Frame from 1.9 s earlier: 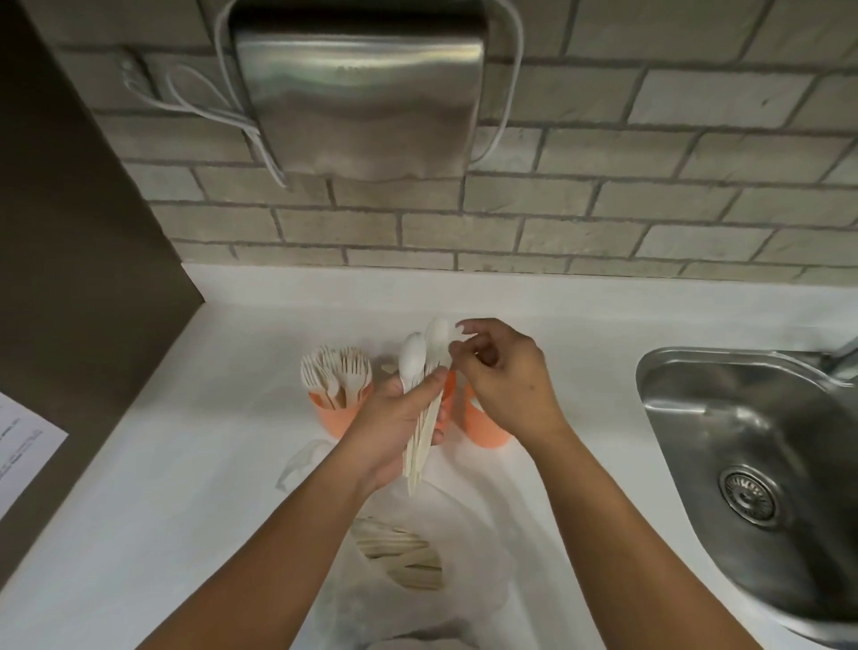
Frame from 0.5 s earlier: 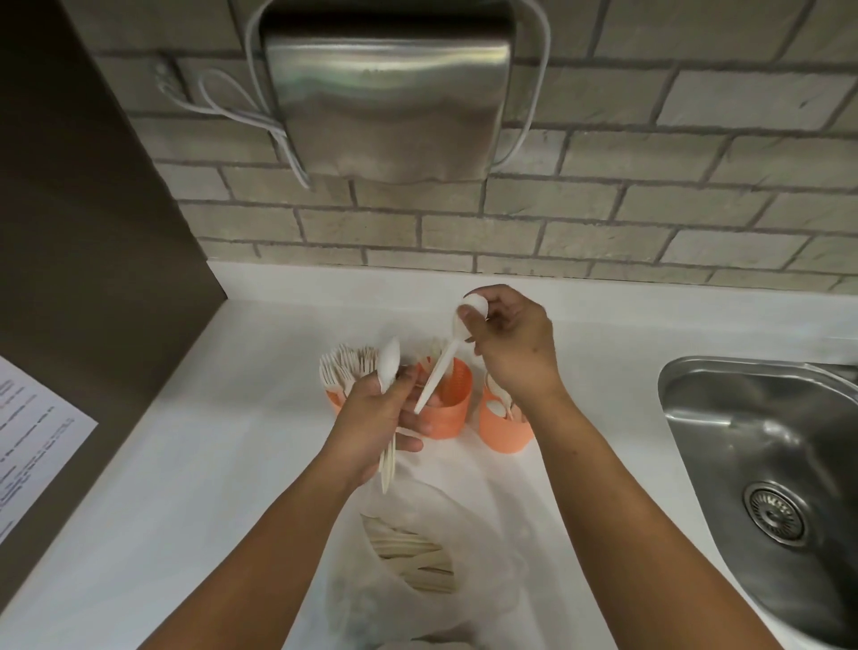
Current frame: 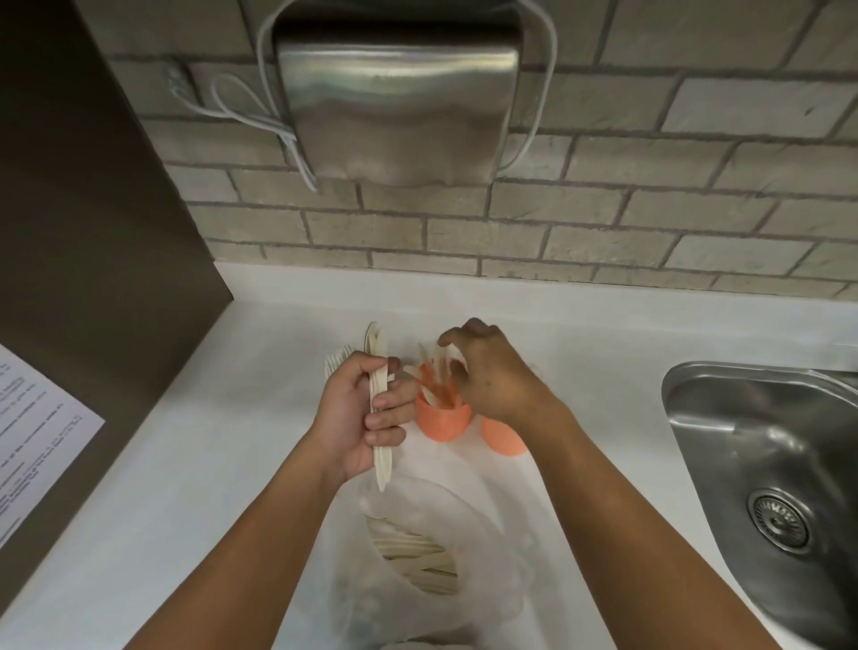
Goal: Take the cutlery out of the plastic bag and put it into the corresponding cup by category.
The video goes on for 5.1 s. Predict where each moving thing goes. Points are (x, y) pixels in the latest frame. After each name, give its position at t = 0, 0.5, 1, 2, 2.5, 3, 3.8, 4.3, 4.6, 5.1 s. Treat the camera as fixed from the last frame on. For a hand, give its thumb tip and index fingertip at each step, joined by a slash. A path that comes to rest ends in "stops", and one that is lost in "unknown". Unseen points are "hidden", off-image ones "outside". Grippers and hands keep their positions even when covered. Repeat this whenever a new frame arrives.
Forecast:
bunch of white plastic spoons: (381, 405) (394, 408) (389, 386) (363, 374) (340, 367) (355, 366) (366, 360) (362, 358) (368, 359) (403, 358)
cream plastic spoon: hidden hidden (406, 387) (510, 332) (470, 334) (499, 322) (460, 367) hidden hidden hidden
pair of white plastic spoons: hidden hidden hidden hidden hidden hidden hidden hidden (442, 363) (541, 342)
left hand: (393, 365)/(393, 374) (408, 367)/(412, 407) (407, 360)/(418, 389) (374, 350)/(380, 362) (357, 353)/(358, 362) (379, 348)/(369, 367) (387, 347)/(378, 361) (383, 343)/(373, 364) (388, 347)/(379, 365) (425, 348)/(421, 362)
right hand: (459, 364)/(443, 344) (403, 347)/(409, 357) (423, 337)/(429, 348) (531, 290)/(532, 296) (479, 292)/(477, 292) (511, 283)/(512, 285) (464, 350)/(453, 347) (439, 376)/(421, 374) (451, 339)/(445, 340) (562, 302)/(550, 299)

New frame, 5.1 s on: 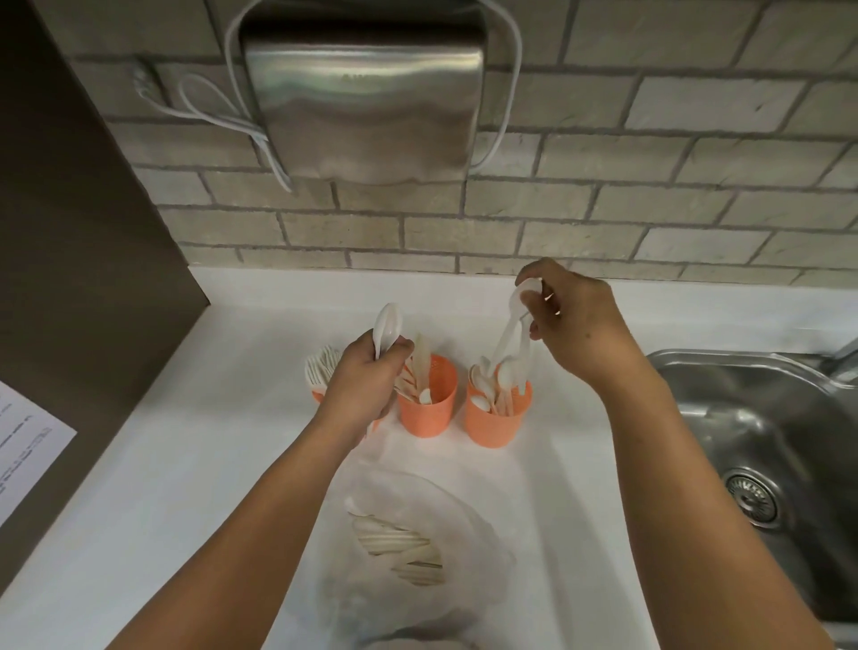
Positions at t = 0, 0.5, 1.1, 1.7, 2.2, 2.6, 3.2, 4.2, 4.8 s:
bunch of white plastic spoons: (382, 354) (382, 357) (406, 385) (395, 392) (480, 423) (544, 373) hidden hidden hidden
pair of white plastic spoons: (516, 332) (513, 366) hidden hidden hidden hidden hidden hidden hidden
white plastic spoon: hidden hidden (421, 355) (529, 335) hidden hidden hidden hidden hidden
bunch of cream plastic knives: (399, 550) (399, 550) (399, 550) (399, 550) (399, 550) (399, 550) (399, 550) (367, 545) (378, 499)
translucent plastic bag: (409, 552) (409, 552) (409, 552) (409, 552) (409, 552) (409, 552) (409, 552) (372, 553) (394, 553)
left hand: (404, 344)/(400, 358) (402, 347)/(397, 360) (424, 360)/(429, 378) (406, 366)/(415, 379) (486, 396)/(477, 418) (494, 390)/(481, 368) (420, 503)/(397, 545) (355, 591)/(363, 513) (404, 501)/(385, 489)
right hand: (535, 293)/(523, 291) (531, 330)/(511, 320) (424, 333)/(423, 338) (549, 293)/(528, 287) (519, 378)/(509, 343) (567, 335)/(556, 330) (473, 447)/(448, 449) (382, 577)/(388, 532) (361, 538)/(382, 502)

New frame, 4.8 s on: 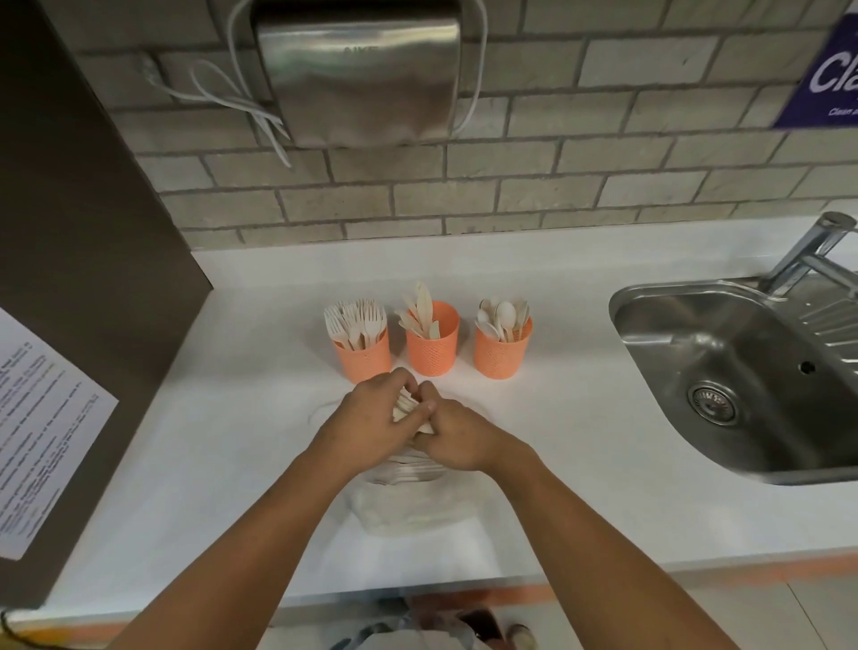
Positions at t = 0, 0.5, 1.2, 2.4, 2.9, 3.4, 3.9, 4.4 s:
bunch of cream plastic knives: (409, 409) (410, 391) (409, 382) (426, 352) (411, 336) (391, 323) (381, 323) (389, 324)
few cream plastic knives: hidden hidden hidden hidden (433, 313) (457, 239) (426, 314) hidden
left hand: (433, 402)/(414, 398) (424, 373)/(402, 379) (414, 337)/(411, 345) (445, 316)/(457, 328) (424, 303)/(439, 308) (402, 288)/(415, 298) (393, 292)/(397, 304) (404, 294)/(407, 298)
right hand: (400, 438)/(412, 413) (406, 422)/(412, 420) (397, 435)/(415, 425) (436, 292)/(439, 312) (443, 269)/(443, 289) (483, 198)/(479, 197) (446, 307)/(429, 300) (418, 311)/(428, 312)

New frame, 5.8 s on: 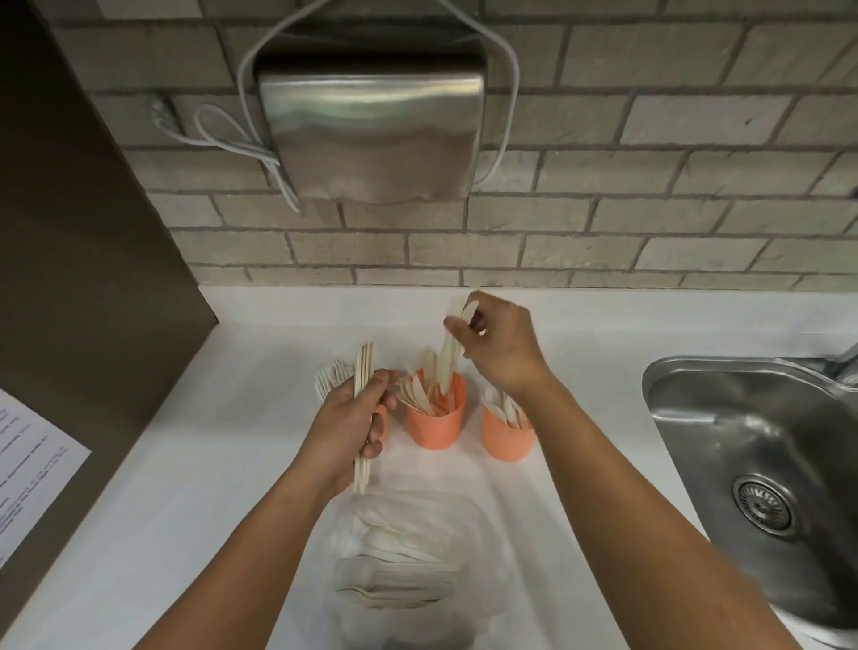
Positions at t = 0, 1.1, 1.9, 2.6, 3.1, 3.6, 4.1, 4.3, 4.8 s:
bunch of cream plastic knives: (363, 415) (377, 425) (368, 428) (368, 424) (363, 426) (371, 425) (397, 380) (406, 368) (449, 369)
few cream plastic knives: hidden (393, 394) (411, 378) (416, 366) (466, 320) hidden hidden hidden hidden
left hand: (383, 373)/(404, 378) (410, 389)/(413, 411) (396, 375)/(427, 397) (389, 372)/(411, 399) (369, 381)/(383, 400) (387, 385)/(386, 396) (397, 368)/(404, 394) (402, 371)/(415, 400) (378, 386)/(401, 383)
right hand: (452, 321)/(457, 322) (405, 346)/(415, 351) (412, 339)/(412, 316) (422, 327)/(428, 312) (477, 279)/(478, 286) (406, 341)/(400, 342) (410, 324)/(408, 327) (418, 332)/(412, 325) (452, 343)/(453, 341)

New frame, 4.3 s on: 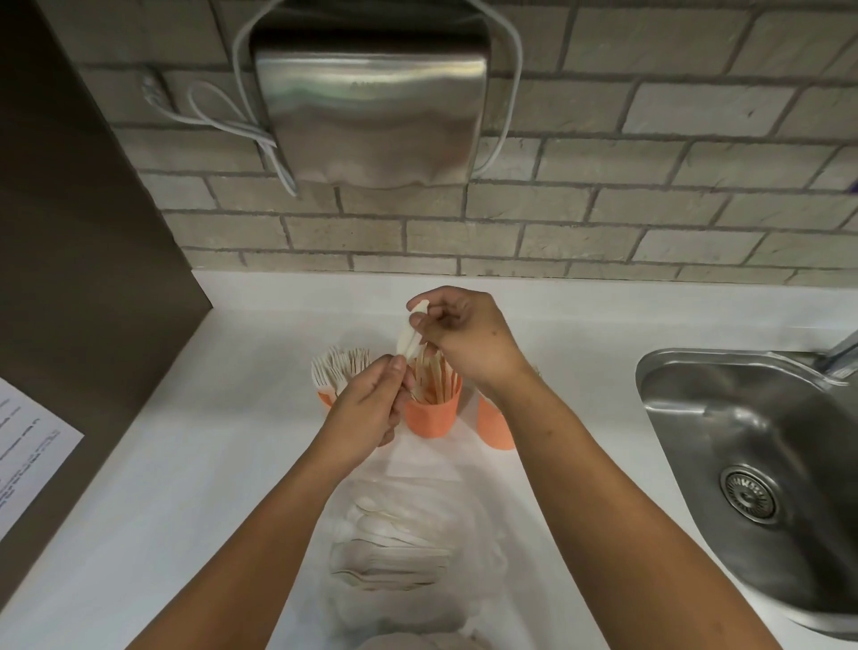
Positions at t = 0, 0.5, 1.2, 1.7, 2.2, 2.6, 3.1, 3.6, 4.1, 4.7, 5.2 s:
bunch of cream plastic knives: (404, 355) (446, 357) hidden hidden hidden hidden hidden hidden hidden hidden hidden
bunch of mixed white cutlery: (397, 532) (397, 532) (397, 532) (370, 554) (364, 552) (389, 493) (386, 475) (396, 433) (401, 446) (379, 441) (400, 433)
translucent plastic bag: (410, 553) (410, 553) (410, 553) (379, 566) (380, 558) (389, 547) (415, 553) stops
left hand: (399, 358)/(412, 388) (375, 372)/(398, 371) (368, 465)/(388, 480) (359, 623)/(358, 513) (345, 609)/(365, 521) (359, 582)/(369, 489) (386, 459)/(390, 456) (408, 413)/(373, 387) (414, 413)/(432, 430) (423, 416)/(401, 435) (445, 421)/(433, 439)
right hand: (416, 319)/(410, 312) (449, 331)/(451, 329) (422, 407)/(408, 416) (369, 616)/(383, 544) (393, 573)/(384, 533) (401, 526)/(404, 535) (366, 512)/(356, 483) (394, 493)/(380, 451) (382, 507)/(379, 502) (447, 369)/(445, 383) (429, 345)/(430, 329)

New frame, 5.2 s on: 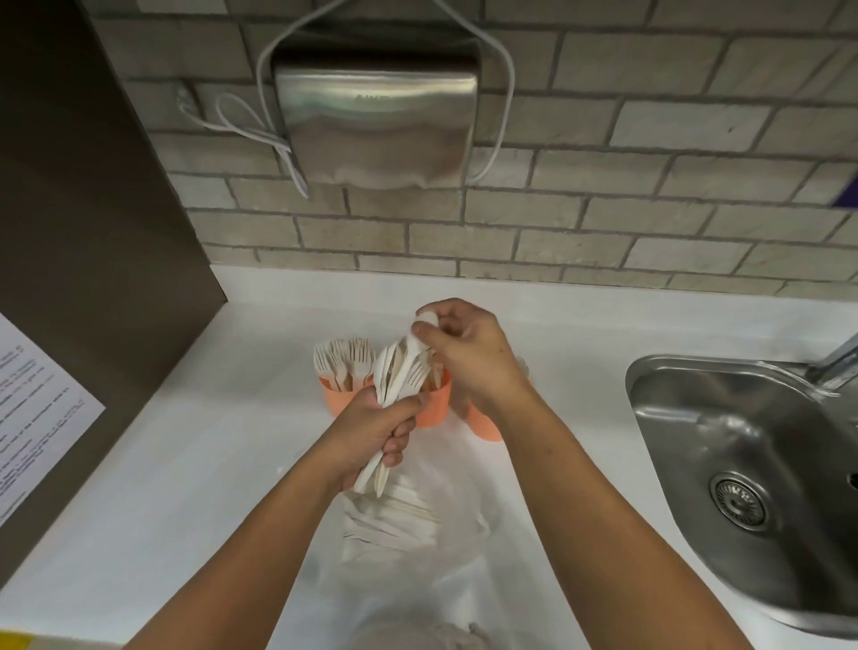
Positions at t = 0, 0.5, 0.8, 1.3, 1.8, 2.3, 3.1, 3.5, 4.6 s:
bunch of mixed white cutlery: (390, 413) (404, 404) (406, 410) (403, 404) (410, 401) (402, 403) (410, 403) (400, 403) (408, 394)
white plastic spoon: (413, 359) (481, 317) (518, 338) (496, 375) hidden hidden hidden hidden hidden
white plastic spoon: hidden hidden hidden hidden (435, 355) (509, 337) hidden hidden hidden
cream plastic spoon: hidden hidden hidden hidden hidden hidden (418, 367) (415, 357) (516, 375)
left hand: (430, 400)/(417, 414) (447, 397)/(436, 400) (432, 406)/(428, 400) (430, 395)/(431, 386) (437, 404)/(443, 387) (436, 399)/(449, 388) (447, 414)/(456, 397) (438, 408)/(453, 393) (435, 369)/(452, 380)
right hand: (418, 329)/(419, 316) (507, 257)/(509, 273) (519, 291)/(511, 295) (502, 362)/(505, 362) (445, 330)/(437, 332) (548, 293)/(539, 286) (436, 329)/(418, 329) (428, 313)/(425, 315) (528, 329)/(522, 326)

